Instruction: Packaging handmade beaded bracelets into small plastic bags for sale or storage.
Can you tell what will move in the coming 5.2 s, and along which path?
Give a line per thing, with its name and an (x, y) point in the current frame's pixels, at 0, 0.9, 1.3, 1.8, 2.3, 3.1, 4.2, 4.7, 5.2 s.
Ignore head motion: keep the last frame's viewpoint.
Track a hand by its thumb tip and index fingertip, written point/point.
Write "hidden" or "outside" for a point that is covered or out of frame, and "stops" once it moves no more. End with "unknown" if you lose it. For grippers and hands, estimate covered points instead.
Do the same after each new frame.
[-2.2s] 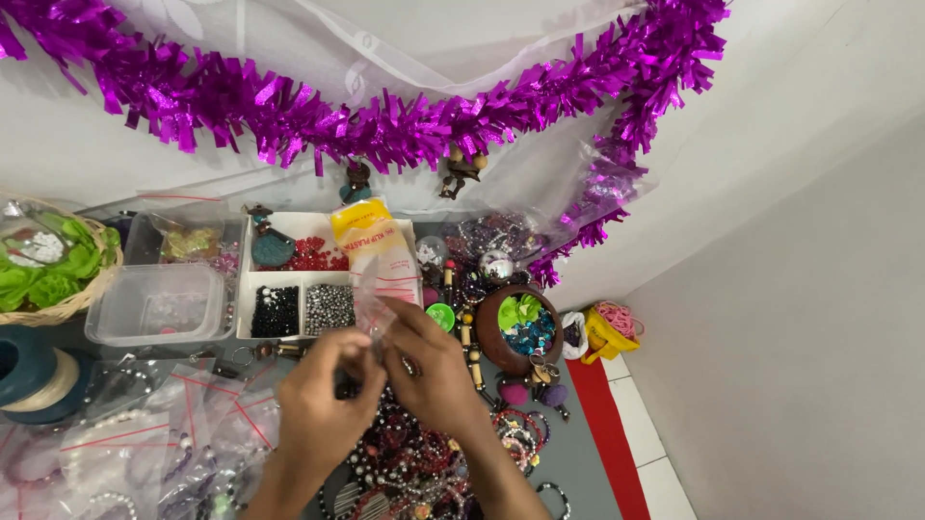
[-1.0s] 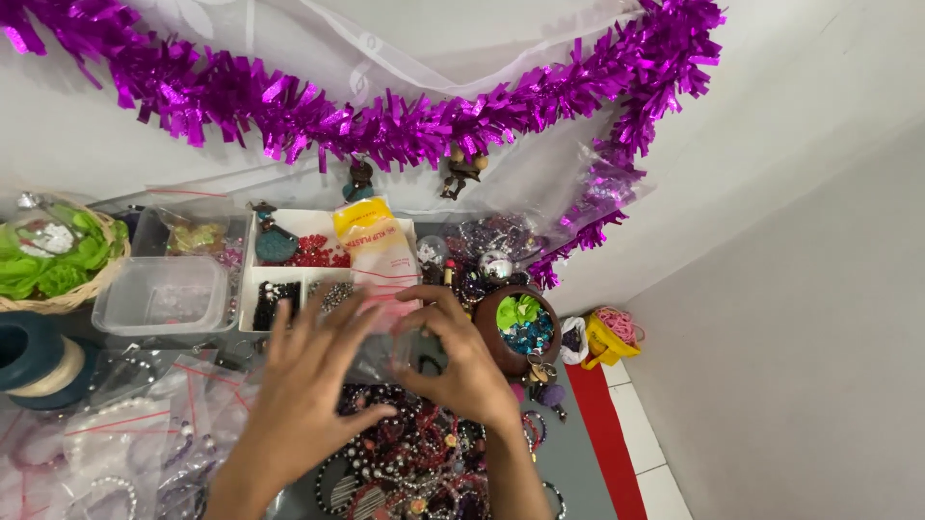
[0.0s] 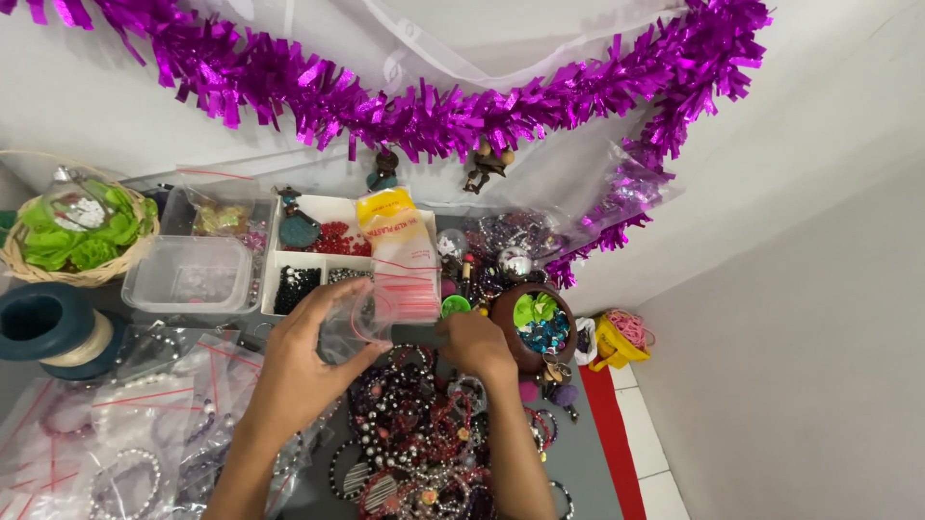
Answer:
small clear zip bag with red seal line: (357, 324) (353, 330) (374, 357) (381, 353) stops
black beaded bracelet with yellow charm: (440, 360) (429, 352) (442, 328) (439, 345) (440, 337) (425, 350) (414, 339) (412, 347) (409, 349)
left hand: (385, 348)/(364, 280) (386, 360)/(368, 295) (399, 386)/(388, 311) (406, 384)/(398, 314) (403, 382)/(394, 313) (405, 384)/(403, 322) (403, 377)/(394, 310) stops
right hand: (454, 346)/(436, 334) (445, 335)/(443, 333) (461, 318)/(457, 309) (438, 333)/(422, 320) (458, 343)/(444, 312) (432, 343)/(435, 335) (432, 340)/(421, 313) (426, 326)/(420, 323) (417, 327)/(417, 327)

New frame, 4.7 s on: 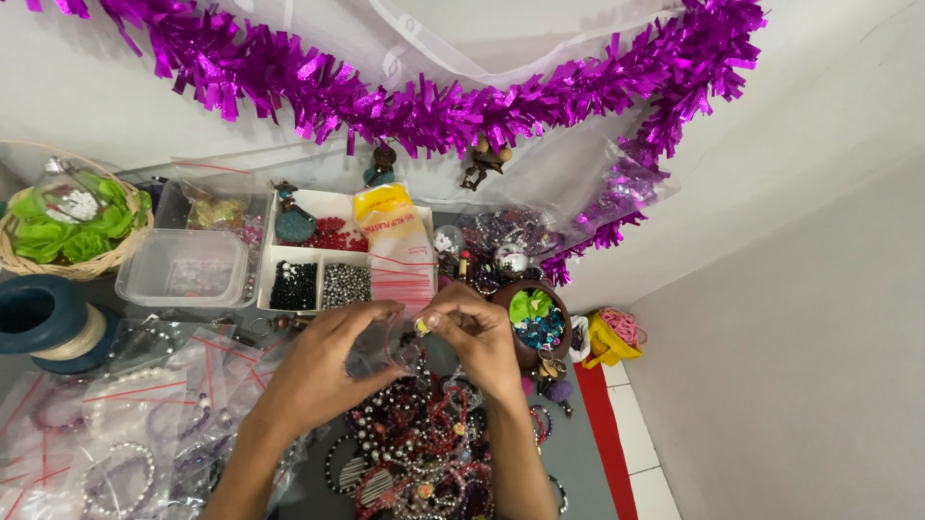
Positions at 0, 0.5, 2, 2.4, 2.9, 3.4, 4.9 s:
small clear zip bag with red seal line: (383, 345) (382, 346) (414, 303) (398, 306) (396, 296) (395, 302) (403, 309)
black beaded bracelet with yellow charm: (412, 339) (409, 342) (383, 312) (381, 319) (374, 308) stops
left hand: (405, 372)/(398, 309) (404, 373)/(396, 308) (371, 328)/(375, 304) (372, 319)/(368, 319) (378, 330)/(366, 301) (367, 317)/(357, 311) (358, 327)/(361, 284)
right hand: (425, 319)/(420, 316) (417, 320)/(417, 320) (470, 277)/(450, 274) (436, 301)/(441, 277) (436, 290)/(443, 276) (438, 295)/(454, 291) (423, 289)/(423, 290)

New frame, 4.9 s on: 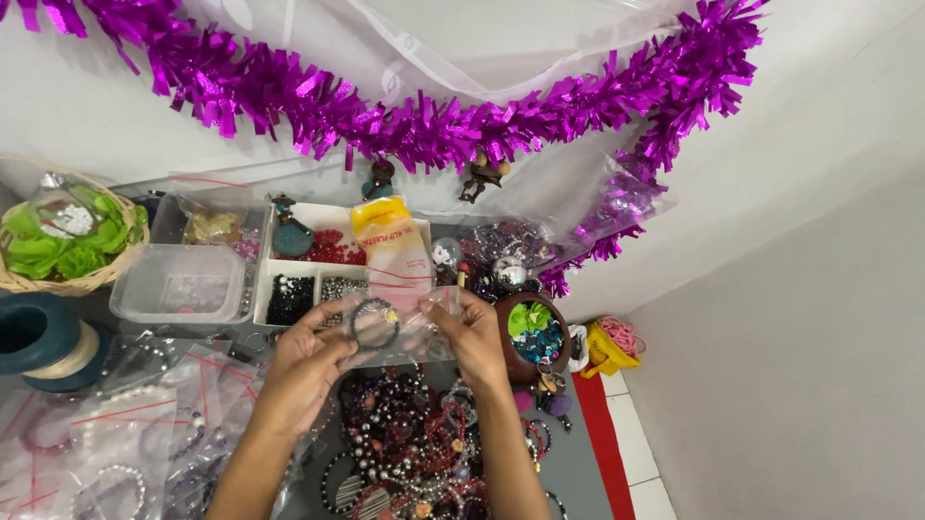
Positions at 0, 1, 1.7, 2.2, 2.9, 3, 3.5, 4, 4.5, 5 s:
small clear zip bag with red seal line: (402, 325) (394, 324) (383, 324) (382, 327) (381, 327) (379, 325) (367, 305) (389, 306) (403, 354) (401, 360)
black beaded bracelet with yellow charm: (373, 324) (367, 316) (360, 312) (362, 317) (364, 320) (365, 316) (341, 305) (349, 309) (370, 336) (397, 371)
left hand: (357, 343)/(360, 300) (346, 334)/(340, 292) (336, 319)/(340, 297) (330, 311)/(335, 299) (353, 313)/(347, 288) (374, 333)/(350, 291) (360, 325)/(318, 286) (380, 327)/(357, 291) (391, 348)/(391, 337) (398, 353)/(395, 345)
right hand: (422, 304)/(422, 306) (415, 315)/(419, 301) (407, 320)/(410, 305) (400, 320)/(400, 308) (385, 330)/(394, 311) (389, 327)/(399, 307) (406, 314)/(407, 301) (451, 306)/(449, 294) (432, 347)/(424, 338) (411, 352)/(411, 350)

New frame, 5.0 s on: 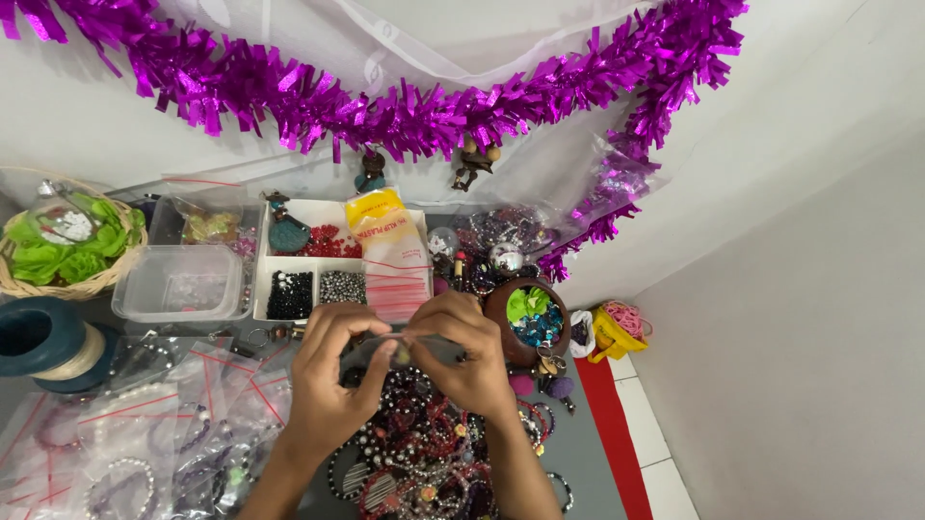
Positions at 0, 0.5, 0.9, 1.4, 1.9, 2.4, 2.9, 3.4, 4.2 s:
left hand: (390, 339)/(387, 332) (387, 340)/(389, 336) (387, 343)/(387, 334) (379, 341)/(382, 339) (368, 337)/(371, 335) (364, 337)/(367, 335) (376, 341)/(378, 337) (378, 345)/(381, 337) (392, 348)/(398, 343)
right hand: (404, 339)/(403, 336) (399, 340)/(402, 339) (407, 338)/(409, 338) (407, 343)/(407, 340) (413, 340)/(415, 336) (426, 334)/(429, 333) (426, 343)/(422, 335) (413, 349)/(417, 335) (402, 343)/(403, 338)

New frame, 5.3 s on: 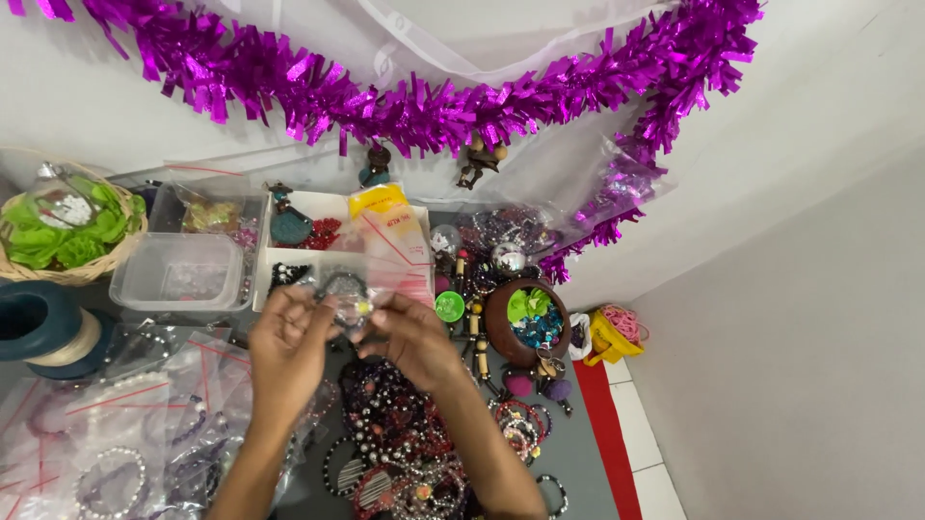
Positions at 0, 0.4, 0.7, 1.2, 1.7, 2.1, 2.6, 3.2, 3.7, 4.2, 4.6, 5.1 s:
small clear zip bag with red seal line: (364, 274) (372, 269) (376, 273) (381, 276) (376, 292) (345, 308) (338, 311) (348, 308) (347, 304) (341, 295) (343, 294) (367, 306)
black beaded bracelet with yellow charm: (344, 298) (357, 294) (361, 294) (373, 296) (372, 309) (362, 326) (358, 331) (360, 327) (355, 322) (353, 311) (357, 310) (375, 316)
left hand: (334, 301)/(316, 297) (348, 305)/(332, 305) (361, 310)/(349, 306) (362, 316)/(359, 292) (371, 313)/(364, 290) (377, 327)/(368, 307) (379, 327)/(367, 307) (370, 314)/(365, 294) (371, 314)/(361, 302) (349, 302)/(354, 298) (349, 300)/(352, 306) (371, 307)/(379, 310)
right hand: (375, 314)/(371, 306) (376, 306)/(382, 306) (381, 306)/(385, 306) (389, 306)/(400, 298) (391, 306)/(401, 290) (385, 325)/(394, 298) (392, 321)/(399, 304) (393, 320)/(400, 297) (391, 326)/(392, 305) (381, 326)/(393, 308) (381, 328)/(391, 295) (398, 308)/(405, 295)

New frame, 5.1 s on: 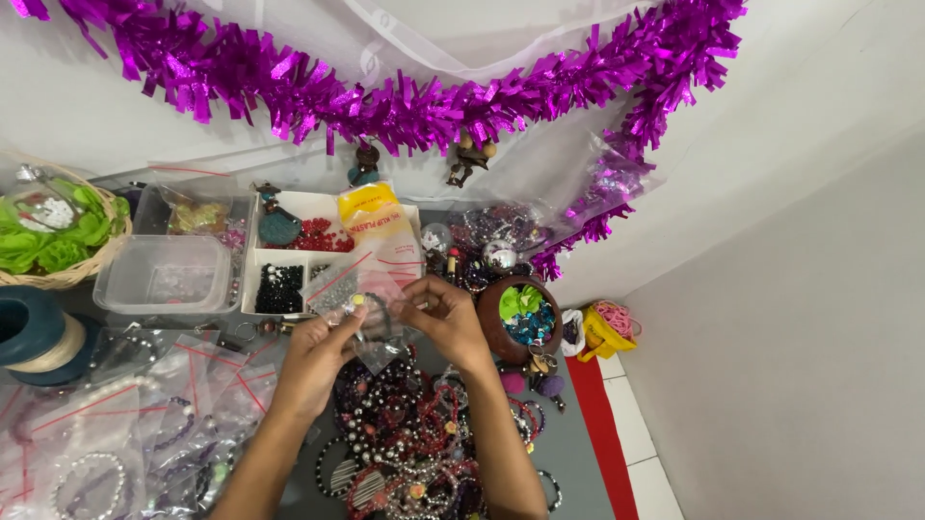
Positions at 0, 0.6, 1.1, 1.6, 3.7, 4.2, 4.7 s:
small clear zip bag with red seal line: (360, 306) (366, 312) (369, 310) (361, 310) (130, 440) (142, 448) (153, 447)
black beaded bracelet with yellow charm: (369, 316) (370, 318) (379, 323) (374, 327) (112, 459) (125, 476) hidden
left hand: (364, 307)/(373, 311) (362, 307)/(374, 322) (352, 314)/(363, 324) (378, 324)/(378, 314) (122, 472)/(71, 429) (141, 451)/(76, 412) (185, 422)/(151, 376)
right hand: (391, 308)/(398, 294) (393, 308)/(396, 296) (392, 307)/(396, 296) (389, 313)/(390, 300) (435, 285)/(436, 286) (409, 294)/(400, 276) (396, 296)/(399, 281)

